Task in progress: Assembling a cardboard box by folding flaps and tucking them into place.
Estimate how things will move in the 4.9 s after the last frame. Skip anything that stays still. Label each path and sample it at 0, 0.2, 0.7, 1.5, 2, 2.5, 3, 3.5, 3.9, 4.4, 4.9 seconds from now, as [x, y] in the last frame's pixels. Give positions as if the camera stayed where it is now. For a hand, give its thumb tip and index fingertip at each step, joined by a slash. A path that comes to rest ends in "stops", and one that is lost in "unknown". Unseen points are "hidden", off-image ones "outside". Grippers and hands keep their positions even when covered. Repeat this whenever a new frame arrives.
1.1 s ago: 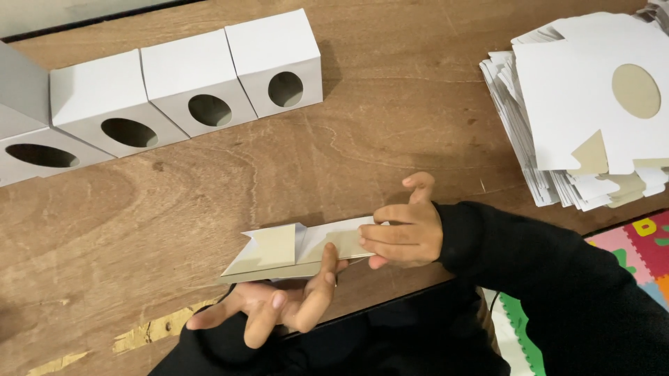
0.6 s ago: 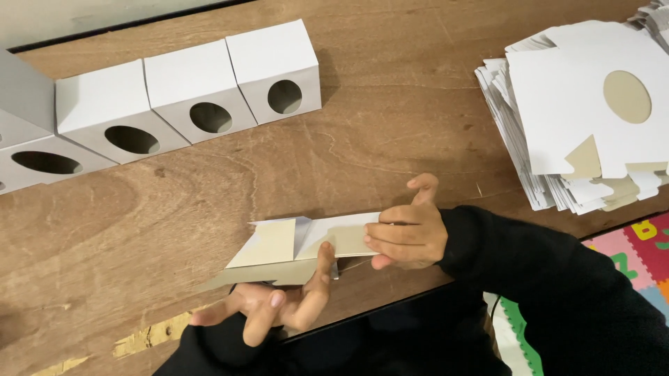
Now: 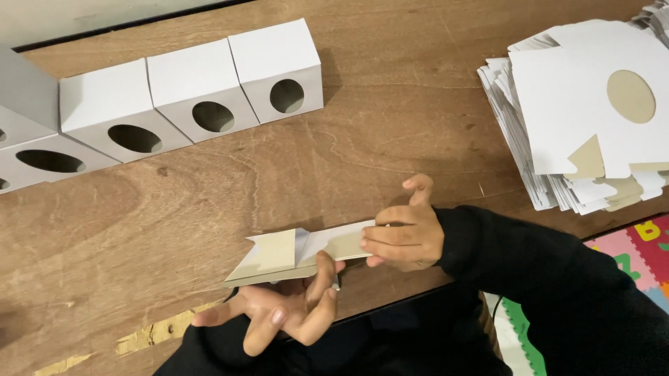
white cardboard box blank: [307, 252] [302, 251] [307, 252] [306, 253] [301, 259] [305, 248] [316, 227] [338, 246] [346, 234] [351, 250] [336, 228]
left hand: [331, 290]/[315, 286] [322, 248]/[324, 258] [326, 251]/[328, 265] [314, 247]/[316, 294] [321, 269]/[338, 275] [340, 267]/[336, 267] [268, 225]/[204, 195] [302, 236]/[288, 211] [304, 233]/[290, 190] [285, 240]/[309, 221] [311, 241]/[282, 199]
right hand: [366, 256]/[363, 246] [362, 258]/[357, 248] [357, 247]/[361, 249] [367, 259]/[355, 247] [384, 293]/[364, 260] [393, 246]/[373, 235] [414, 159]/[391, 177] [379, 206]/[366, 168] [375, 199]/[367, 163] [377, 197]/[372, 216] [399, 206]/[366, 214]

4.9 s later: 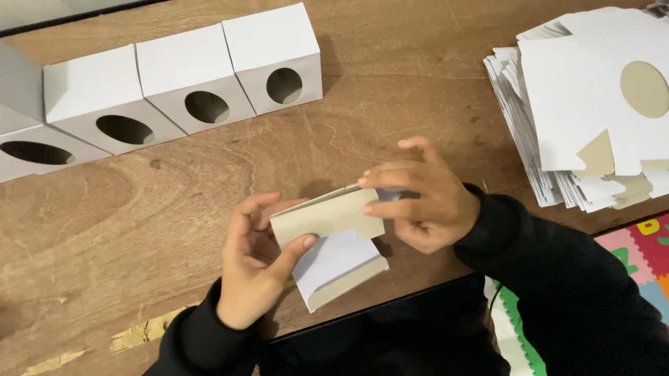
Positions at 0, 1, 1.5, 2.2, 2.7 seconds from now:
white cardboard box blank: [337, 228] [337, 205] [333, 209] stops
left hand: [310, 241]/[281, 197] [338, 253]/[330, 243] [330, 254]/[330, 254] [340, 257]/[332, 260] [342, 253]/[333, 258]
right hand: [402, 205]/[368, 214] [354, 227]/[351, 219] [354, 237]/[348, 238] [364, 236]/[345, 245] [356, 231]/[344, 243]

